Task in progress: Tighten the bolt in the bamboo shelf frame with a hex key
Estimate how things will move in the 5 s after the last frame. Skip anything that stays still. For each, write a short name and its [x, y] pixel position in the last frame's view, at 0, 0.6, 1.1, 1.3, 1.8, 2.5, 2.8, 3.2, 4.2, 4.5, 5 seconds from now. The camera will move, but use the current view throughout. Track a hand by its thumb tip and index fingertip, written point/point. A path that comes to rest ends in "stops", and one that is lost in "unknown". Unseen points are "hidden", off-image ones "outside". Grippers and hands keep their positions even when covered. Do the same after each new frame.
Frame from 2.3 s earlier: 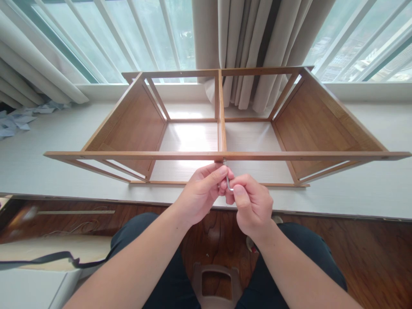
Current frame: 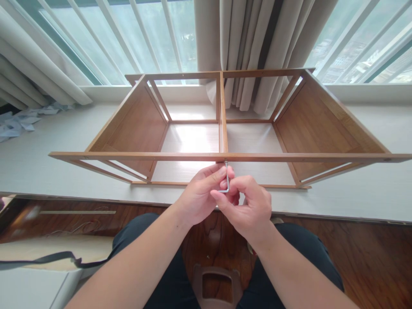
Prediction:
right hand: [214, 192]/[230, 197] [216, 190]/[232, 197] [217, 190]/[232, 197] [217, 191]/[232, 197] [219, 191]/[232, 197] [221, 190]/[233, 197] [224, 189]/[233, 197] [224, 189]/[233, 197] [232, 189]/[227, 195] stops

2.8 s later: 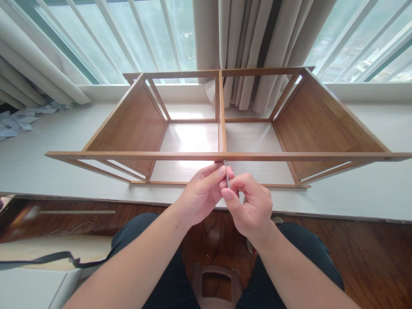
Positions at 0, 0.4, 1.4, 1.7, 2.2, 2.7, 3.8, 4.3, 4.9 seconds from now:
right hand: [223, 188]/[232, 196] [223, 189]/[232, 197] [231, 189]/[226, 194] [233, 188]/[225, 193] [234, 188]/[225, 193] [224, 195]/[230, 197] [216, 190]/[229, 195] [217, 190]/[229, 195] [226, 190]/[229, 200]

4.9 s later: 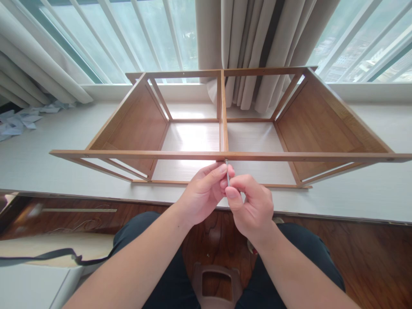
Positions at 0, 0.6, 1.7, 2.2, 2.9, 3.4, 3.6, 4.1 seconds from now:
right hand: [227, 190]/[231, 200] [228, 191]/[228, 198] [233, 189]/[227, 195] [234, 190]/[227, 196] [238, 189]/[225, 196] [232, 184]/[223, 197] [232, 185]/[226, 200] [226, 192]/[233, 202]

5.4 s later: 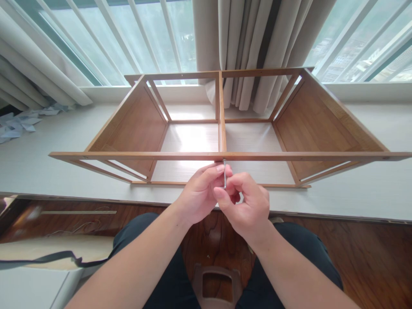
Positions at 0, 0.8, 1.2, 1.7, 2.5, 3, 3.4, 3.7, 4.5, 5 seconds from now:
right hand: [215, 187]/[228, 195] [218, 189]/[230, 195] [222, 189]/[230, 196] [226, 189]/[229, 196] [227, 190]/[226, 195] [231, 188]/[225, 193] [235, 187]/[226, 192] [232, 191]/[231, 202] [220, 187]/[230, 197] [218, 187]/[230, 195]

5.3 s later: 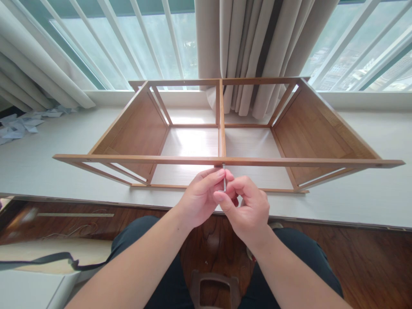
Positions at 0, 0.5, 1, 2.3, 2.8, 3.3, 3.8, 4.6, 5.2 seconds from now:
right hand: [215, 192]/[229, 200] [220, 192]/[228, 199] [224, 193]/[227, 200] [232, 191]/[225, 199] [231, 191]/[224, 197] [222, 198]/[218, 204] [222, 196]/[224, 200] [217, 192]/[228, 198] [225, 191]/[226, 200]

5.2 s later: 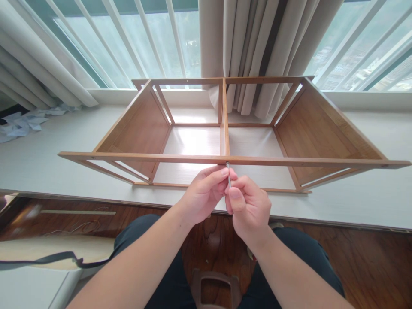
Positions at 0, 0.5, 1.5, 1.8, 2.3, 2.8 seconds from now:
right hand: [228, 189]/[229, 198] [234, 189]/[227, 198] [236, 189]/[225, 197] [234, 190]/[225, 196] [237, 190]/[226, 199] [231, 196]/[226, 197]

